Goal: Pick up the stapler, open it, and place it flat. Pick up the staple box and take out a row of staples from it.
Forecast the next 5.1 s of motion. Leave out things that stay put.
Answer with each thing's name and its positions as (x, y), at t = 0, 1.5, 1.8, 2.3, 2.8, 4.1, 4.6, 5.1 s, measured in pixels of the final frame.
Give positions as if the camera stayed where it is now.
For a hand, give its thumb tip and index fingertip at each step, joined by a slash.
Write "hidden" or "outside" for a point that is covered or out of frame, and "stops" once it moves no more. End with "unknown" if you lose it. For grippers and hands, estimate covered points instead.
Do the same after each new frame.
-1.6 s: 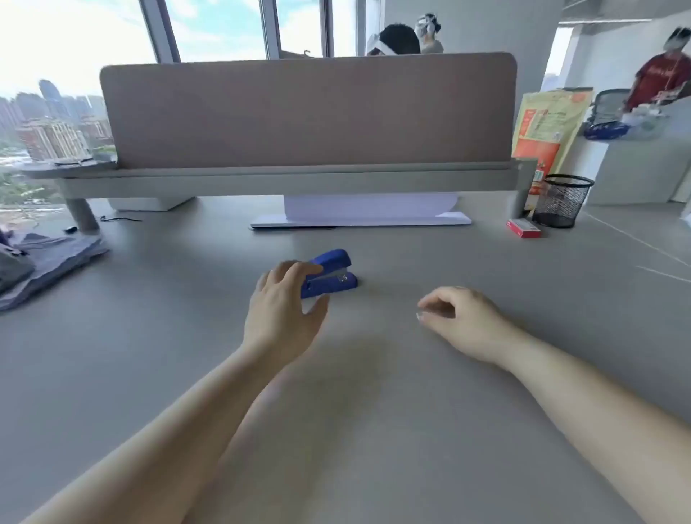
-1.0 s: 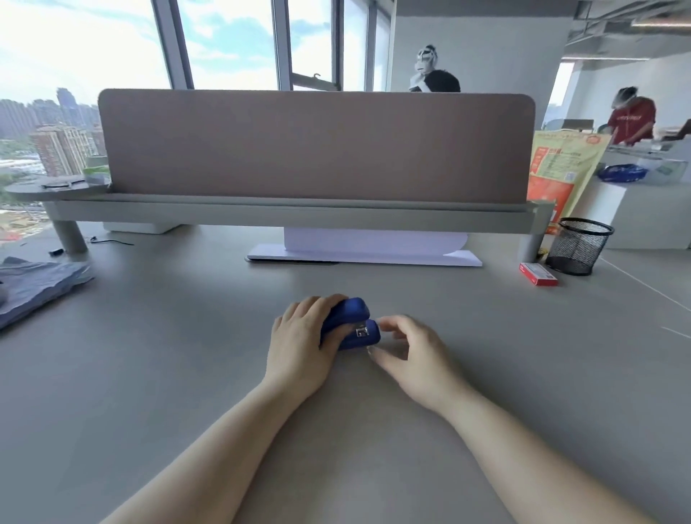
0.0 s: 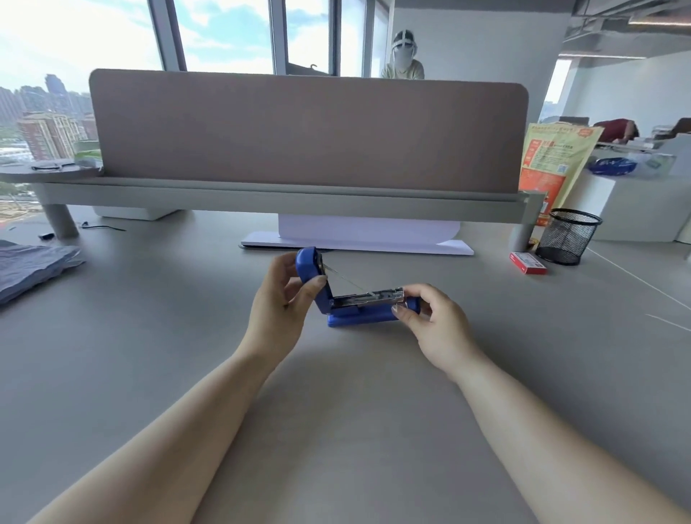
blue stapler: (351, 306) (338, 311) stops
red and white staple box: (528, 263) (528, 263) (528, 263) (529, 261) (530, 292) (532, 360) (535, 362) (524, 355)
left hand: (321, 277)/(315, 258) (377, 289)/(357, 247) (511, 325)/(491, 282) (522, 314)/(494, 290) (519, 318)/(503, 299) (541, 367)/(518, 328) (543, 372)/(525, 340) (529, 368)/(515, 334)
right hand: (393, 306)/(395, 295) (465, 300)/(471, 291) (550, 321)/(555, 310) (521, 279)/(538, 257) (539, 310)/(535, 301) (556, 384)/(560, 338) (566, 386)/(565, 340) (575, 386)/(568, 339)

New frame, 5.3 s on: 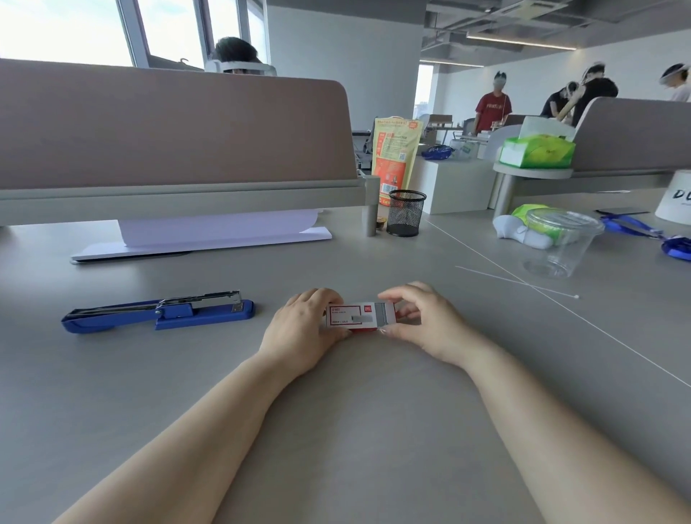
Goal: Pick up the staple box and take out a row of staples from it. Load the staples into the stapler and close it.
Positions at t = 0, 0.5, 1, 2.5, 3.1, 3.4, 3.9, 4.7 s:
silver row of staples: hidden hidden hidden (383, 306) (380, 296) (392, 290) (237, 286) (226, 286)
left hand: (350, 327)/(340, 299) (351, 326)/(340, 298) (352, 325)/(342, 296) (352, 320)/(338, 300) (353, 322)/(339, 301) (354, 323)/(336, 294) (169, 315)/(167, 287) (168, 314)/(164, 289)
right hand: (382, 329)/(378, 296) (391, 319)/(388, 305) (392, 319)/(387, 304) (391, 293)/(398, 297) (386, 288)/(390, 293) (401, 278)/(403, 282) (247, 271)/(240, 263) (238, 279)/(233, 277)

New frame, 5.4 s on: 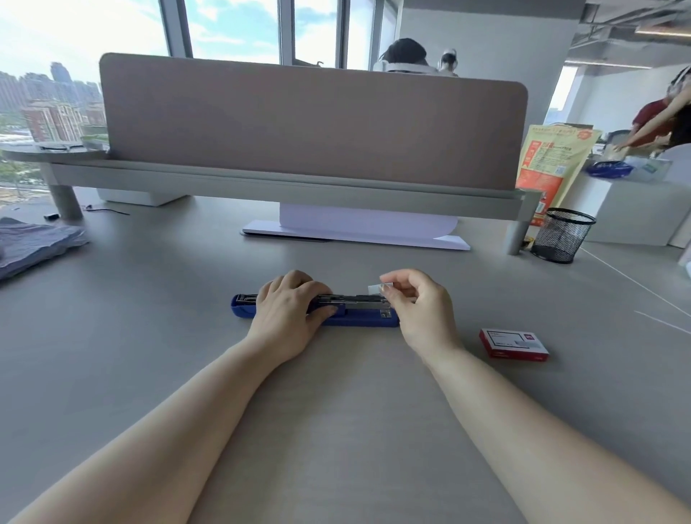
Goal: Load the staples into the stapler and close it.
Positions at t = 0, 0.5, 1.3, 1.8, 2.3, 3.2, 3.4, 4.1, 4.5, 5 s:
blue stapler: (333, 309) (331, 308) (331, 308) (331, 307) (331, 307) (326, 306) (325, 304) (356, 307) stops
left hand: (334, 301)/(332, 289) (333, 302)/(332, 289) (333, 302)/(331, 289) (333, 302)/(333, 288) (333, 300)/(331, 287) (252, 255)/(238, 229) (289, 248)/(274, 210) (335, 301)/(356, 284) (336, 302)/(356, 281) (334, 306)/(345, 271)
right hand: (383, 283)/(380, 279) (384, 286)/(381, 279) (374, 300)/(372, 290) (375, 300)/(372, 291) (374, 302)/(373, 284) (372, 315)/(390, 283) (389, 299)/(390, 284) (381, 294)/(377, 284) (384, 294)/(379, 284) (386, 295)/(381, 277)

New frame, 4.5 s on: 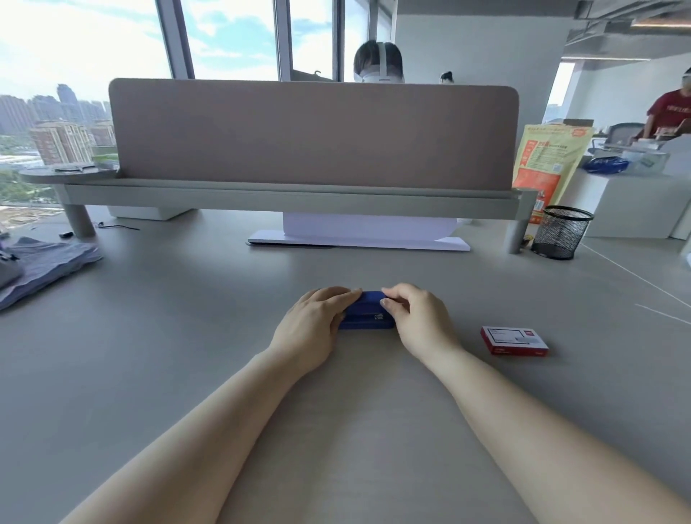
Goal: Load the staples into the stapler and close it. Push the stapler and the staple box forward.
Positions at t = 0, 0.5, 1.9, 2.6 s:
blue stapler: (362, 310) (359, 307) (384, 298) (384, 252)
red and white staple box: (514, 340) (514, 340) (489, 322) (448, 259)
left hand: (340, 306)/(359, 286) (338, 310)/(347, 276) (365, 307)/(361, 276) (371, 260)/(366, 236)
right hand: (386, 297)/(381, 288) (388, 297)/(382, 281) (495, 325)/(485, 311) (452, 263)/(447, 258)

